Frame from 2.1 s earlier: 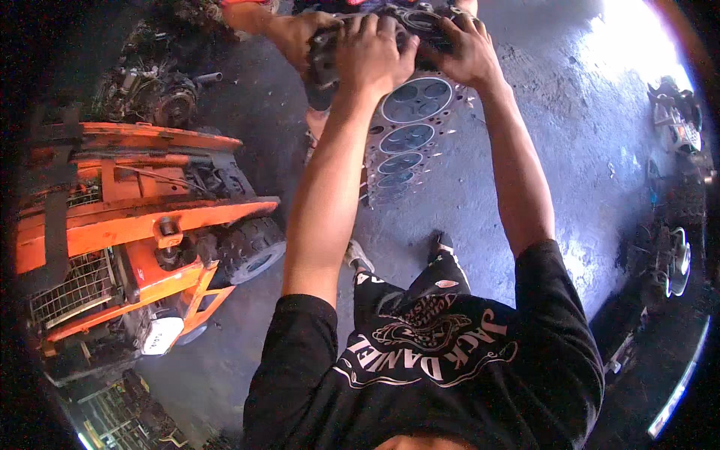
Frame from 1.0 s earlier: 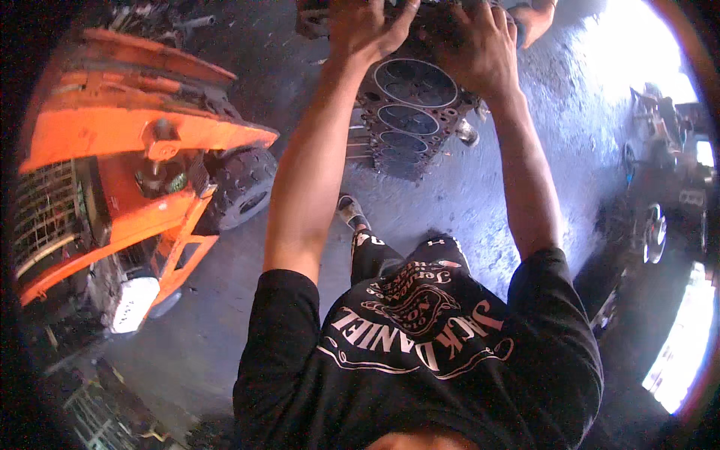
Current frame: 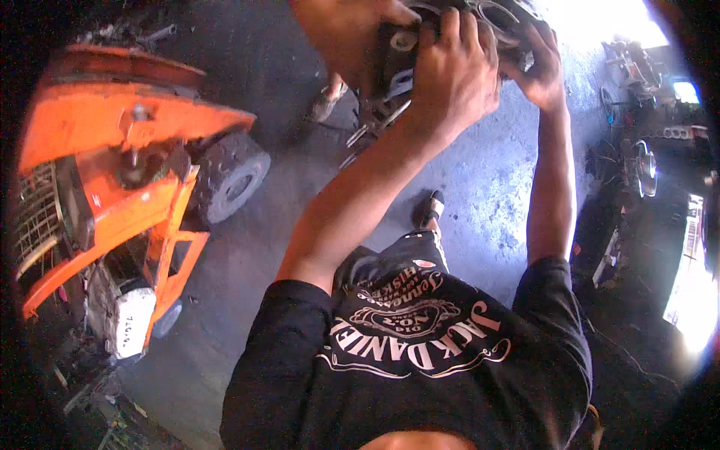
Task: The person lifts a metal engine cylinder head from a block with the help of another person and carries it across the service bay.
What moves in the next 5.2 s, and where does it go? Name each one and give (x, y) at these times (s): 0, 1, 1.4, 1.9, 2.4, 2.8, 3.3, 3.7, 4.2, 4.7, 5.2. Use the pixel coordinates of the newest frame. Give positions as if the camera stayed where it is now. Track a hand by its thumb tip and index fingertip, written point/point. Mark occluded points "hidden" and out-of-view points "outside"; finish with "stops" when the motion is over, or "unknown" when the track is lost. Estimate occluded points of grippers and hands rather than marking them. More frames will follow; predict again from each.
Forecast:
long metal engine cylinder head: (422, 73) (509, 284) (394, 307) (339, 356) (409, 418) (327, 425) (314, 430) outside (284, 443) (250, 444) outside
left hand: (490, 57)/(474, 24) (563, 266)/(566, 238) (460, 331)/(438, 308) (378, 359)/(369, 333) (435, 427)/(440, 424) (338, 428)/(323, 429) (329, 438)/(328, 436) outside outside (252, 449)/(250, 447) outside
right hand: (491, 56)/(497, 1) (563, 257)/(582, 238) (484, 296)/(495, 255) (398, 361)/(427, 352) (451, 418)/(475, 410) (350, 434)/(359, 438) (339, 442)/(359, 447) outside outside outside outside

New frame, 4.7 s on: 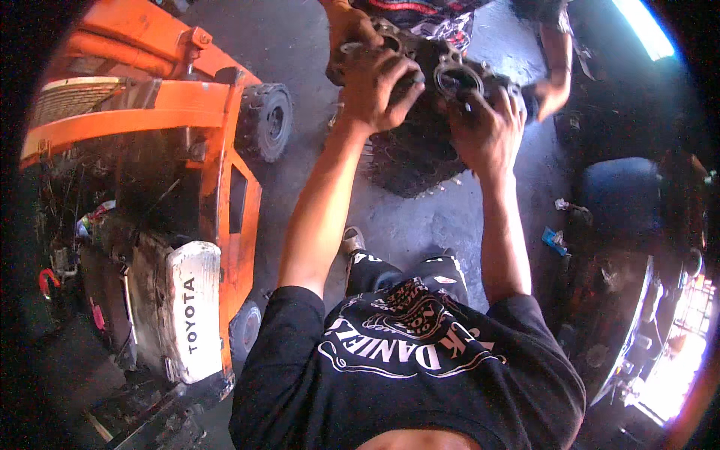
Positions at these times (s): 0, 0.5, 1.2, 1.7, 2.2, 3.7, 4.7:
long metal engine cylinder head: (421, 126) (513, 201) (519, 219) (572, 267) (556, 311) (548, 398) (564, 422)
left hand: (427, 86)/(419, 74) (562, 178)/(553, 149) (585, 205)/(589, 173) (612, 271)/(625, 243) (601, 310)/(612, 303) (583, 410)/(586, 409) (589, 420)/(596, 417)
right hand: (451, 104)/(469, 95) (564, 164)/(573, 147) (598, 190)/(606, 177) (613, 252)/(627, 244) (614, 289)/(623, 276) (606, 379)/(615, 368) (598, 408)/(610, 395)

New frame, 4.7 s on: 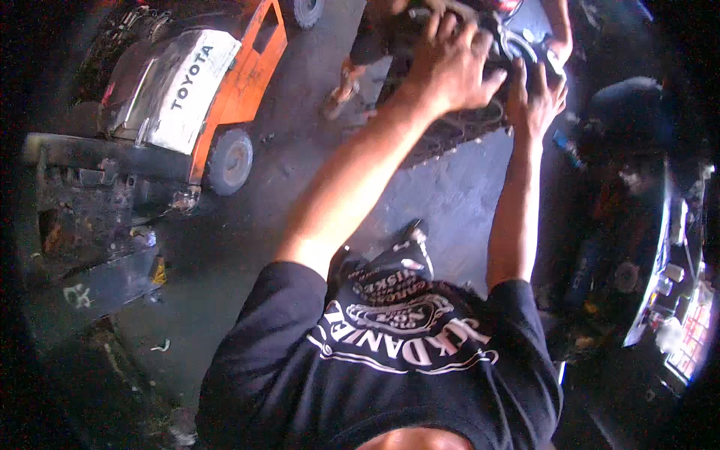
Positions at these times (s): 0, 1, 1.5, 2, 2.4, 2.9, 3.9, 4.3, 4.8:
long metal engine cylinder head: (456, 101) (351, 200) (378, 252) (299, 292) (222, 260) (170, 196) (200, 288) (208, 256) (172, 232)
left hand: (503, 75)/(488, 34) (382, 168)/(374, 134) (422, 281)/(411, 243) (277, 260)/(264, 216) (218, 233)/(208, 197) (148, 213)/(134, 167) (177, 274)/(155, 242) (173, 211)/(147, 180) (147, 185)/(144, 152)
right hand: (515, 64)/(535, 55) (415, 192)/(446, 175) (465, 235)/(481, 218) (294, 261)/(329, 226) (249, 250)/(252, 241) (180, 154)/(196, 138) (204, 254)/(212, 241) (176, 194)/(188, 162) (144, 199)/(138, 182)

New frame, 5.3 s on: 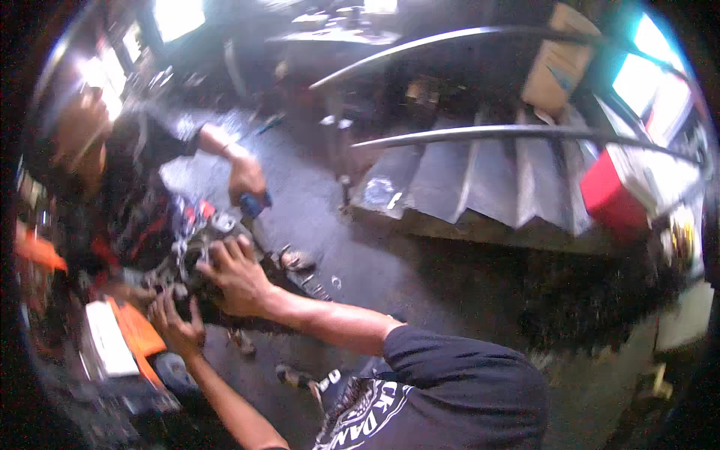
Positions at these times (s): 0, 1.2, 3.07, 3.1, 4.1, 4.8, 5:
long metal engine cylinder head: (231, 290) (288, 360) (319, 334) (318, 333) (335, 353) (304, 346) (316, 373)
left hand: (194, 299)/(175, 289) (250, 361)/(209, 347) (248, 300)/(198, 284) (249, 297)/(199, 282) (239, 359)/(226, 360) (217, 332)/(201, 344) (232, 407)/(227, 415)
right hand: (219, 296)/(203, 265) (254, 324)/(220, 309) (496, 379)/(498, 370) (509, 385)/(511, 378) (517, 384)/(518, 381) (513, 385)/(514, 384) (502, 398)/(504, 395)

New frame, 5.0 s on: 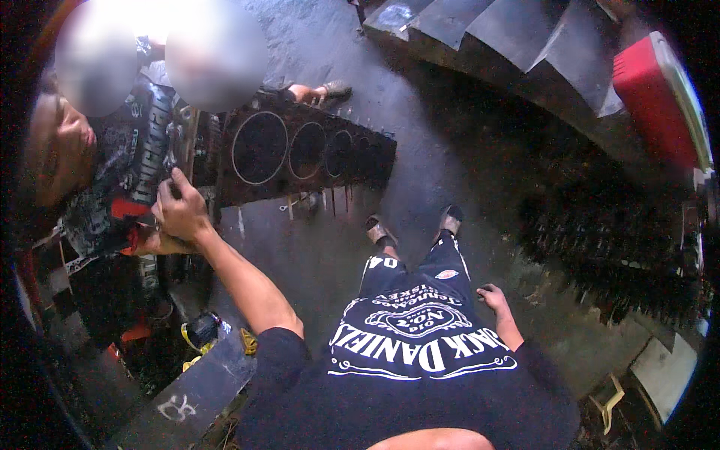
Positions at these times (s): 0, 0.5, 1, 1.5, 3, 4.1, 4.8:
long metal engine cylinder head: (276, 152) (296, 164) (346, 110) (297, 68) outside outside outside
left hand: (178, 170)/(177, 181) (229, 157)/(221, 163) (270, 80)/(244, 92) (258, 68)/(235, 80) outside outside outside
right hand: (481, 293)/(486, 291) (459, 206)/(463, 192) (260, 73)/(248, 65) (259, 65)/(252, 59) outside outside outside

